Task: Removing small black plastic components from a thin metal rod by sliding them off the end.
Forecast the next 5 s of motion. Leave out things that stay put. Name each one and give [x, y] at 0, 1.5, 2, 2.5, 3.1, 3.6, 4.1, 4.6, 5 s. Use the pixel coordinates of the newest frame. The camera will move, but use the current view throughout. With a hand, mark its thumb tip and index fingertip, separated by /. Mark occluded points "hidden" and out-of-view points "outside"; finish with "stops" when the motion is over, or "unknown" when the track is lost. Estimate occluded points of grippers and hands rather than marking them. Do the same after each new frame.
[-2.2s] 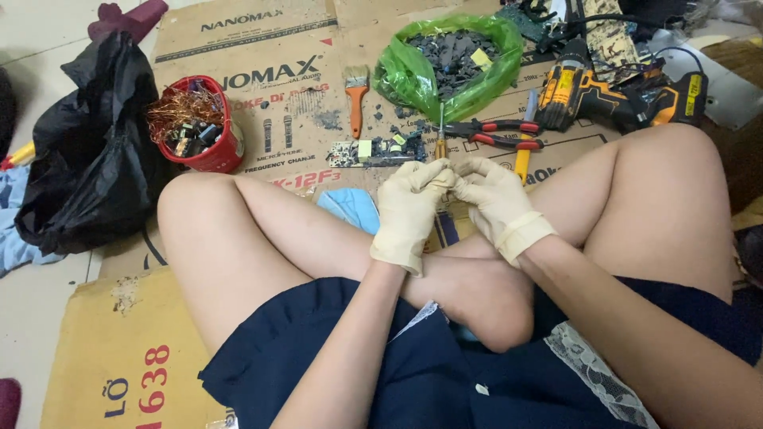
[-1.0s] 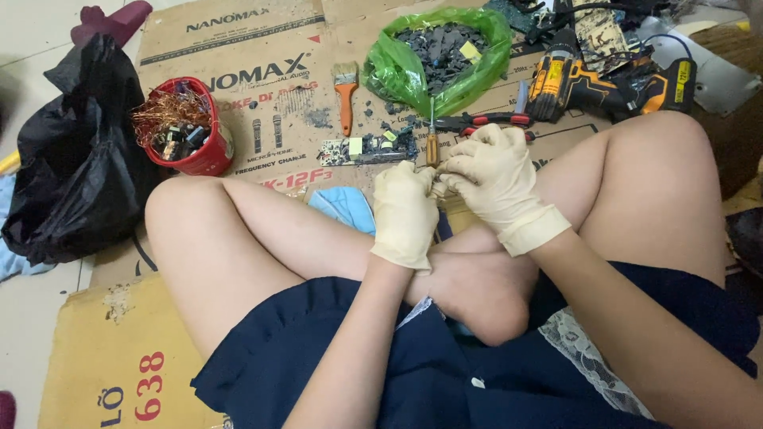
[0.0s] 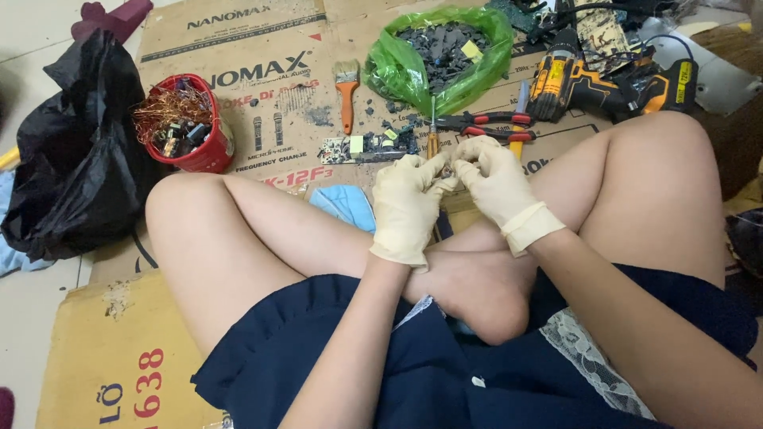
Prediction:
left hand: [456, 182]/[449, 158] [451, 183]/[454, 159] [457, 183]/[456, 155] [460, 193]/[451, 156] [462, 187]/[458, 152] [456, 187]/[456, 168] [449, 183]/[451, 158] [451, 181]/[452, 165] [457, 192]/[457, 175]
right hand: [455, 166]/[452, 163] [457, 175]/[455, 174] [455, 169]/[456, 173] [448, 175]/[456, 172] [456, 171]/[458, 167] [461, 181]/[466, 186] [453, 169]/[454, 181] [452, 175]/[453, 175] [461, 179]/[469, 174]

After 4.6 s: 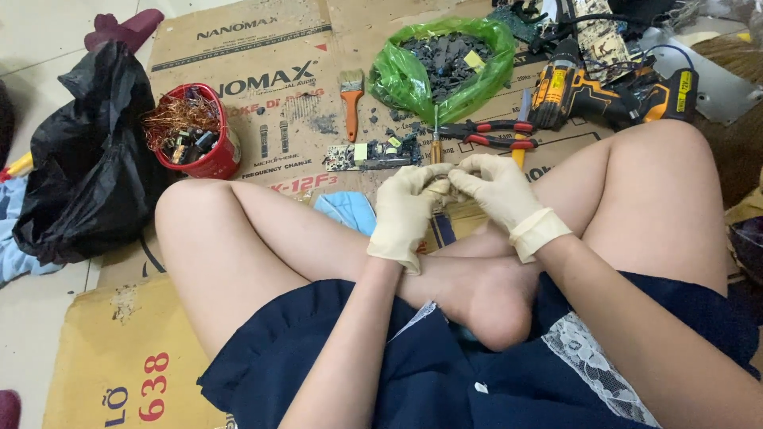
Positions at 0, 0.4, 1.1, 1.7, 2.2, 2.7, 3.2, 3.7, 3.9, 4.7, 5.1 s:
small dark component with thin metal wire: [448, 179] [449, 184] [444, 175] [468, 183] [473, 164] [481, 162] [458, 187] [455, 176] [457, 174] [448, 182] [448, 189]
left hand: [449, 183]/[451, 168] [456, 195]/[456, 177] [449, 184]/[447, 163] [473, 185]/[469, 170] [485, 184]/[481, 167] [497, 195]/[495, 179] [468, 186]/[465, 169] [457, 186]/[454, 169] [455, 187]/[452, 169] [448, 188]/[444, 171] [451, 190]/[446, 173]
right hand: [450, 178]/[451, 178] [459, 181]/[468, 176] [446, 181]/[454, 174] [472, 194]/[472, 190] [477, 164]/[479, 159] [475, 153]/[474, 156] [459, 191]/[458, 192] [460, 166]/[464, 182] [459, 167]/[467, 180] [458, 180]/[469, 194] [453, 196]/[460, 203]

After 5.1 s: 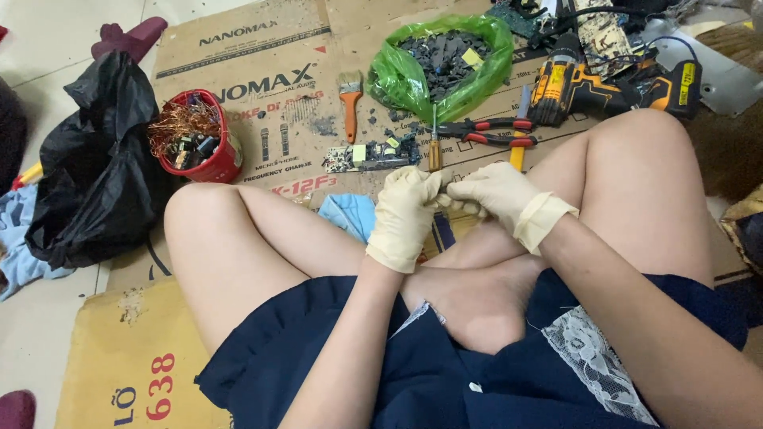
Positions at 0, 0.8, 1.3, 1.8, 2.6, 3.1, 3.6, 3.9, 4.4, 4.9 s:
left hand: [445, 189]/[440, 172] [457, 199]/[451, 185] [442, 184]/[435, 159] [441, 181]/[434, 162] [435, 183]/[433, 168] [441, 185]/[443, 164] [433, 191]/[439, 173] [439, 197]/[445, 182] [445, 206]/[443, 194] [450, 209]/[443, 198]
right hand: [447, 195]/[455, 202] [444, 194]/[456, 191] [440, 173]/[445, 174] [442, 174]/[446, 172] [447, 177]/[446, 175] [448, 169]/[454, 175] [446, 186]/[445, 191] [434, 189]/[446, 204] [454, 203]/[453, 205] [451, 205]/[456, 190]

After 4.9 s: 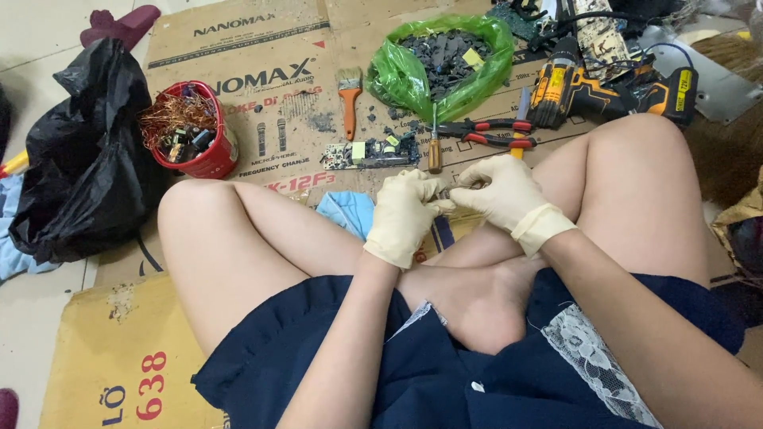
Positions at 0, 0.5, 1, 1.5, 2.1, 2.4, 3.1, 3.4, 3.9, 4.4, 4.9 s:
small dark component with thin metal wire: [442, 193] [435, 184] [441, 188] [442, 194] [433, 171] [441, 177] [447, 177] [444, 176] [436, 171] [449, 187] [446, 186]
left hand: [453, 207]/[446, 196] [440, 196]/[438, 182] [449, 204]/[443, 190] [449, 213]/[446, 197] [439, 177]/[432, 157] [448, 183]/[440, 162] [455, 181]/[453, 168] [450, 182]/[448, 167] [433, 178]/[438, 164] [451, 204]/[451, 189] [449, 203]/[448, 184]
right hand: [454, 203]/[459, 188] [455, 188]/[463, 181] [452, 195]/[454, 184] [456, 200]/[452, 191] [457, 182]/[459, 169] [447, 181]/[445, 175] [459, 165]/[455, 171] [457, 162]/[453, 164] [457, 159]/[471, 171] [460, 181]/[461, 183] [455, 185]/[457, 176]

